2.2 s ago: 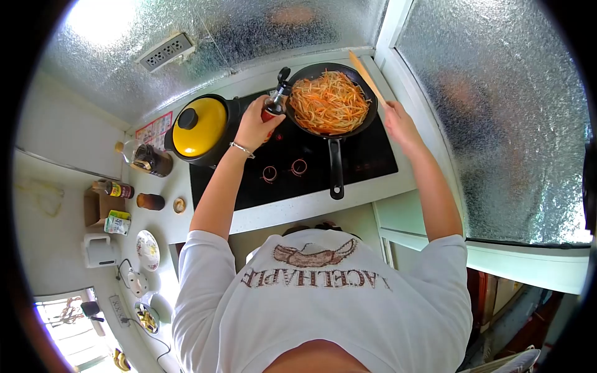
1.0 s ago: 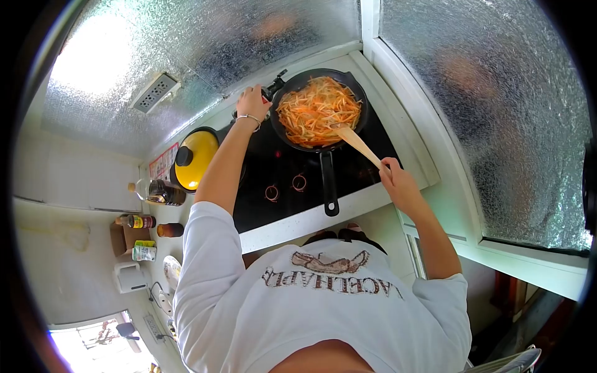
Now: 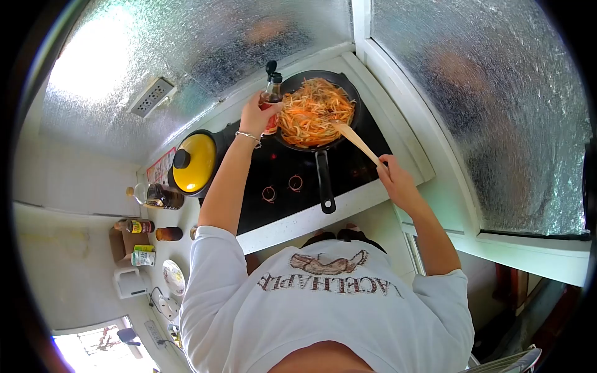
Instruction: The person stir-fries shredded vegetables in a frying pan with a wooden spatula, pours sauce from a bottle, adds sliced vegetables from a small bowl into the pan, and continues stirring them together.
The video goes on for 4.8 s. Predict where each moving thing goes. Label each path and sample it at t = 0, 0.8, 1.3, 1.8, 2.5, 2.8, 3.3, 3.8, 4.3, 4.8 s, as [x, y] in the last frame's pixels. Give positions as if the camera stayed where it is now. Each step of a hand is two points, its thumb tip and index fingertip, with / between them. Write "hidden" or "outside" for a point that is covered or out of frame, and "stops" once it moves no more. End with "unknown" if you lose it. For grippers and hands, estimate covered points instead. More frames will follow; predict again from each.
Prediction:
wooden spatula: [357, 142] [325, 107] [323, 98] [304, 123] [303, 138] [303, 137] [298, 138] [316, 144] [327, 108] [319, 124]
small sauce bottle with red label and black cap: [271, 104] [216, 199] [163, 274] [145, 248] [146, 244] [149, 243] stops
left hand: [283, 106]/[271, 96] [218, 202]/[173, 173] [160, 267]/[142, 275] [147, 244]/[131, 245] [150, 240]/[134, 241] [151, 240]/[138, 237] [146, 242]/[129, 244] [246, 242]/[234, 232] [315, 204]/[321, 200] [323, 200]/[330, 197]
right hand: [381, 169]/[384, 162] [351, 128]/[348, 128] [347, 120]/[348, 114] [319, 152]/[327, 148] [315, 168]/[325, 165] [316, 171]/[327, 165] [325, 159]/[326, 151] [335, 151]/[331, 147] [340, 111]/[338, 108] [334, 134]/[332, 129]

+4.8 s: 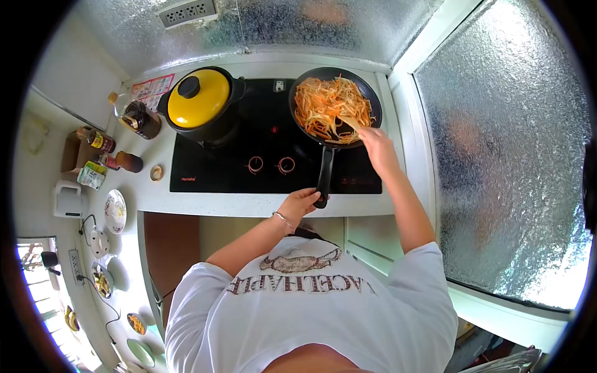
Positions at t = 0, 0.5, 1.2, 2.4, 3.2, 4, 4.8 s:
wooden spatula: [353, 124] [337, 115] [349, 125] [322, 92] [345, 93] [332, 108] [331, 110]
right hand: [362, 140]/[362, 134] [347, 131]/[346, 125] [366, 134]/[365, 128] [341, 108]/[337, 100] [361, 98]/[357, 93] [346, 109]/[346, 105] [346, 112]/[344, 108]

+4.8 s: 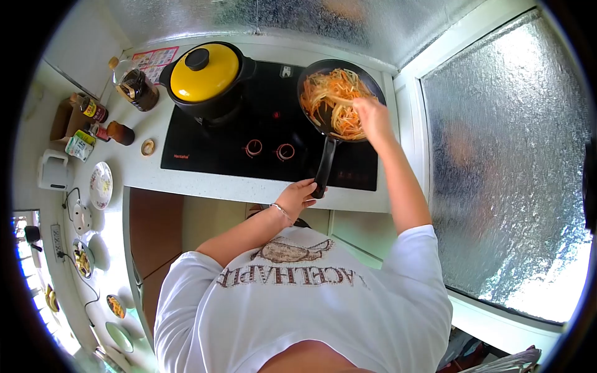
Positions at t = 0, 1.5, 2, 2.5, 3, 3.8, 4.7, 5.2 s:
wooden spatula: [343, 102] [356, 122] [359, 107] [373, 106] [380, 124] [368, 115] [359, 96] [383, 89]
right hand: [359, 106]/[356, 101] [374, 129]/[370, 124] [375, 118]/[373, 111] [392, 116]/[392, 110] [401, 126]/[398, 122] [388, 119]/[385, 114] [384, 95]/[380, 95] [399, 93]/[396, 91]

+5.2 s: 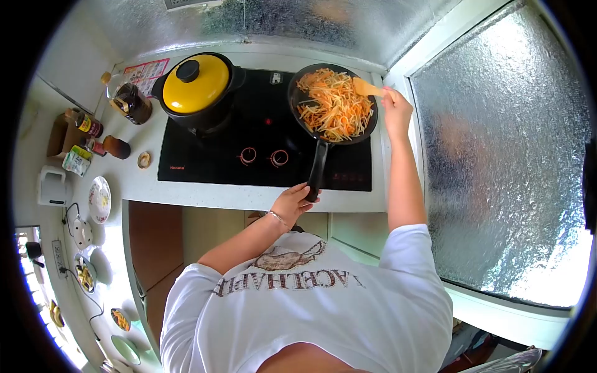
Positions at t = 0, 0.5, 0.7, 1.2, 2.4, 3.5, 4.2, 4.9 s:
wooden spatula: [371, 90] [340, 117] [351, 93] [351, 119] [365, 100] [336, 103] [322, 89] [358, 100]
right hand: [388, 93]/[385, 91] [357, 125]/[354, 120] [366, 100]/[364, 94] [367, 121]/[363, 116] [376, 115]/[376, 107] [349, 116]/[348, 108] [334, 104]/[331, 96] [364, 112]/[364, 105]

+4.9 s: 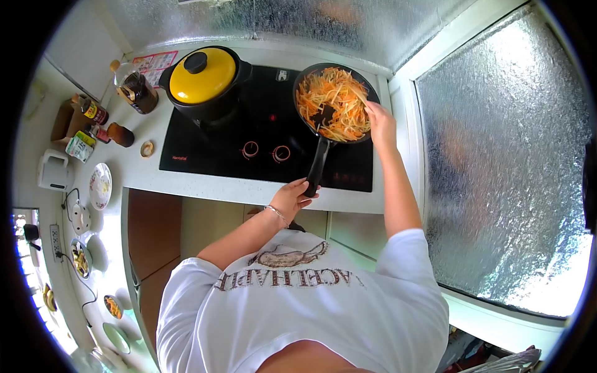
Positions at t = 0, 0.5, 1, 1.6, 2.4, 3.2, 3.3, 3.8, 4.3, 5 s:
wooden spatula: [362, 99] [359, 121] [367, 126] [371, 108] [347, 103] [359, 136] [357, 129] [363, 126] [338, 93] [348, 112]
small blue patterned bowl: [113, 306] [113, 306] [113, 306] [113, 306] [113, 306] [113, 306] [113, 306] [113, 306] [115, 309] [100, 302]
left hand: [307, 183]/[314, 181] [306, 183]/[313, 180] [307, 195]/[311, 187] [324, 201]/[326, 196] [335, 200]/[338, 197] [331, 199]/[334, 194] [334, 200]/[334, 194] [162, 254]/[167, 248] [122, 311]/[123, 309] [108, 309]/[102, 300]
right hand: [368, 112]/[367, 104] [373, 129]/[370, 122] [386, 134]/[383, 127] [380, 120]/[379, 113] [372, 100]/[368, 99] [374, 142]/[370, 135] [371, 138]/[365, 130] [382, 151]/[382, 137] [355, 139]/[361, 131] [372, 140]/[381, 128]

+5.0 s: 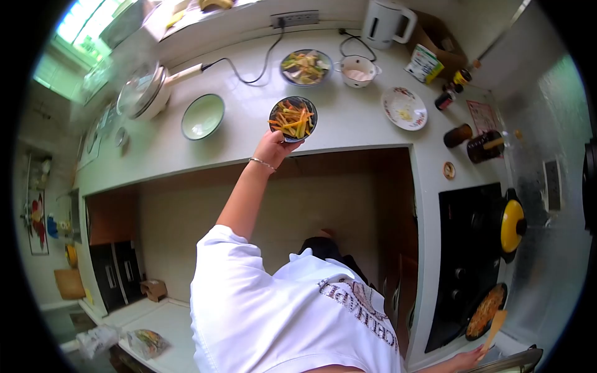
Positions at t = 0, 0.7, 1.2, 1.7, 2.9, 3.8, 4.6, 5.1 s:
wooden spatula: [493, 332] [486, 349] [480, 358] [479, 359] [489, 341] [489, 342] [492, 331] [494, 330]
small blue patterned bowl: [293, 119] [507, 307] [513, 321] [515, 336] [522, 303] [450, 158] [494, 214] [494, 214]
left hand: [288, 136]/[294, 122] [499, 295]/[499, 292] [508, 318]/[515, 307] [508, 323]/[519, 328] [505, 287]/[511, 273] [432, 157]/[435, 153] [464, 316]/[460, 315] [457, 340]/[451, 344]
right hand: [482, 351]/[486, 351] [475, 368]/[478, 364] [468, 372]/[471, 368] [467, 370]/[470, 368] [478, 359]/[481, 356] [482, 360]/[483, 357] [486, 339]/[488, 337] [486, 338]/[490, 336]

